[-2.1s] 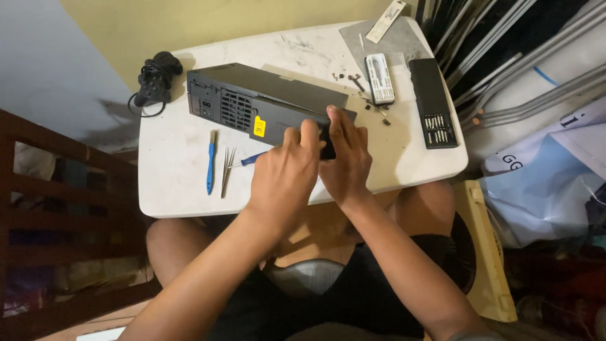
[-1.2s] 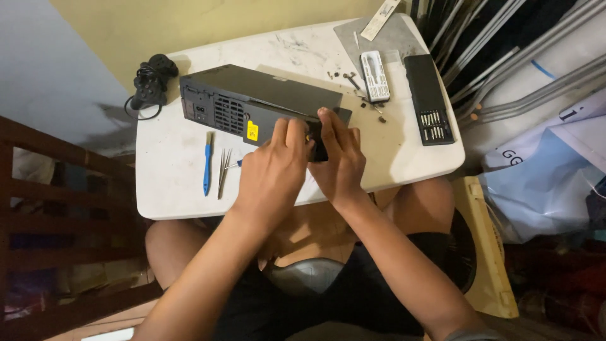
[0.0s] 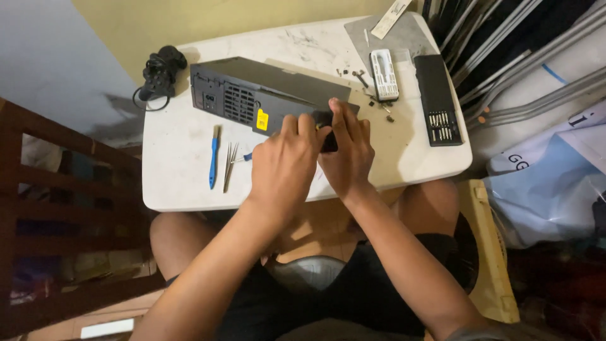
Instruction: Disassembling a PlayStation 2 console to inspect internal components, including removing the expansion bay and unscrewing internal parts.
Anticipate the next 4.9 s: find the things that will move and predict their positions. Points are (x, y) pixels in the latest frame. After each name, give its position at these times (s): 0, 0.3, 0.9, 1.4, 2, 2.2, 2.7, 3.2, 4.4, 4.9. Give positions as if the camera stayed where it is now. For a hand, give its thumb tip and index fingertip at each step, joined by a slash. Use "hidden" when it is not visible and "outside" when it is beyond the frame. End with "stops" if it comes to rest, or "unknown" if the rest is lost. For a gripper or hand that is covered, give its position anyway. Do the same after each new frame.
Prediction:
yellow-handled screwdriver: (317, 130) (316, 129) (315, 126) (300, 125) (310, 130) (305, 129) (318, 124) (323, 121) hidden (321, 129)
black expansion bay adapter with hard drive: (280, 120) (284, 117) (285, 119) (290, 114) (291, 114) (289, 111) (283, 114) stops
left hand: (327, 133)/(303, 136) (320, 136)/(309, 132) (326, 131)/(302, 136) (310, 129)/(300, 121) (312, 134)/(318, 126) (307, 134)/(322, 125) (312, 128)/(303, 123) (326, 127)/(310, 129) (320, 136)/(319, 126) (327, 134)/(310, 130)
right hand: (329, 123)/(332, 103) (327, 124)/(330, 99) (327, 124)/(330, 99) (313, 124)/(329, 97) (318, 124)/(331, 97) (321, 121)/(332, 98) (325, 125)/(332, 99) stops

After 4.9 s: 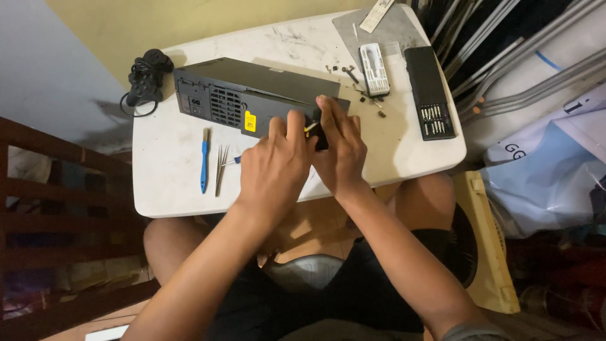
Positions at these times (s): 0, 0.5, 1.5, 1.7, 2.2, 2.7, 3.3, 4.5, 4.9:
yellow-handled screwdriver: (307, 132) (308, 129) (310, 125) (308, 128) (303, 127) (309, 131) (317, 141) (310, 178) (296, 193)
black expansion bay adapter with hard drive: (270, 119) (272, 118) (272, 118) (275, 117) (308, 129) (307, 124) (302, 124) (282, 132) (273, 131)
left hand: (314, 136)/(296, 133) (300, 138)/(295, 139) (305, 133)/(295, 131) (325, 133)/(294, 142) (317, 144)/(299, 121) (298, 127)/(299, 123) (301, 133)/(306, 129) (315, 166)/(310, 165) (291, 166)/(295, 175)
right hand: (315, 127)/(319, 101) (318, 123)/(317, 98) (317, 120)/(316, 98) (316, 120)/(317, 99) (312, 122)/(323, 99) (310, 119)/(324, 96) (317, 125)/(326, 101) (322, 120)/(323, 94) (315, 120)/(330, 84)

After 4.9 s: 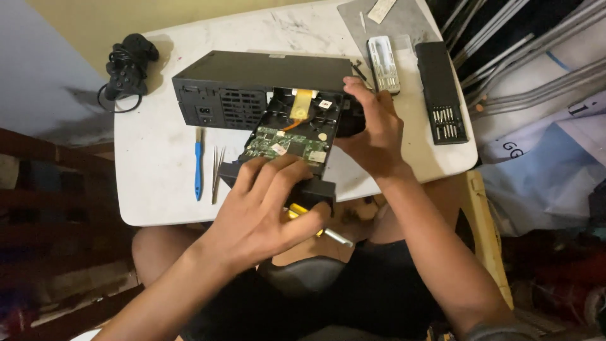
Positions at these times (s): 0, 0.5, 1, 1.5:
yellow-handled screwdriver: (317, 225) (286, 286) (287, 239) (286, 209)
black expansion bay adapter with hard drive: (289, 152) (284, 198) (286, 179) (290, 156)
left hand: (309, 192)/(317, 206) (294, 258)/(285, 242) (289, 215)/(294, 228) (286, 195)/(286, 197)
right hand: (325, 126)/(346, 88) (318, 115)/(349, 89) (316, 115)/(349, 88) (320, 113)/(350, 59)

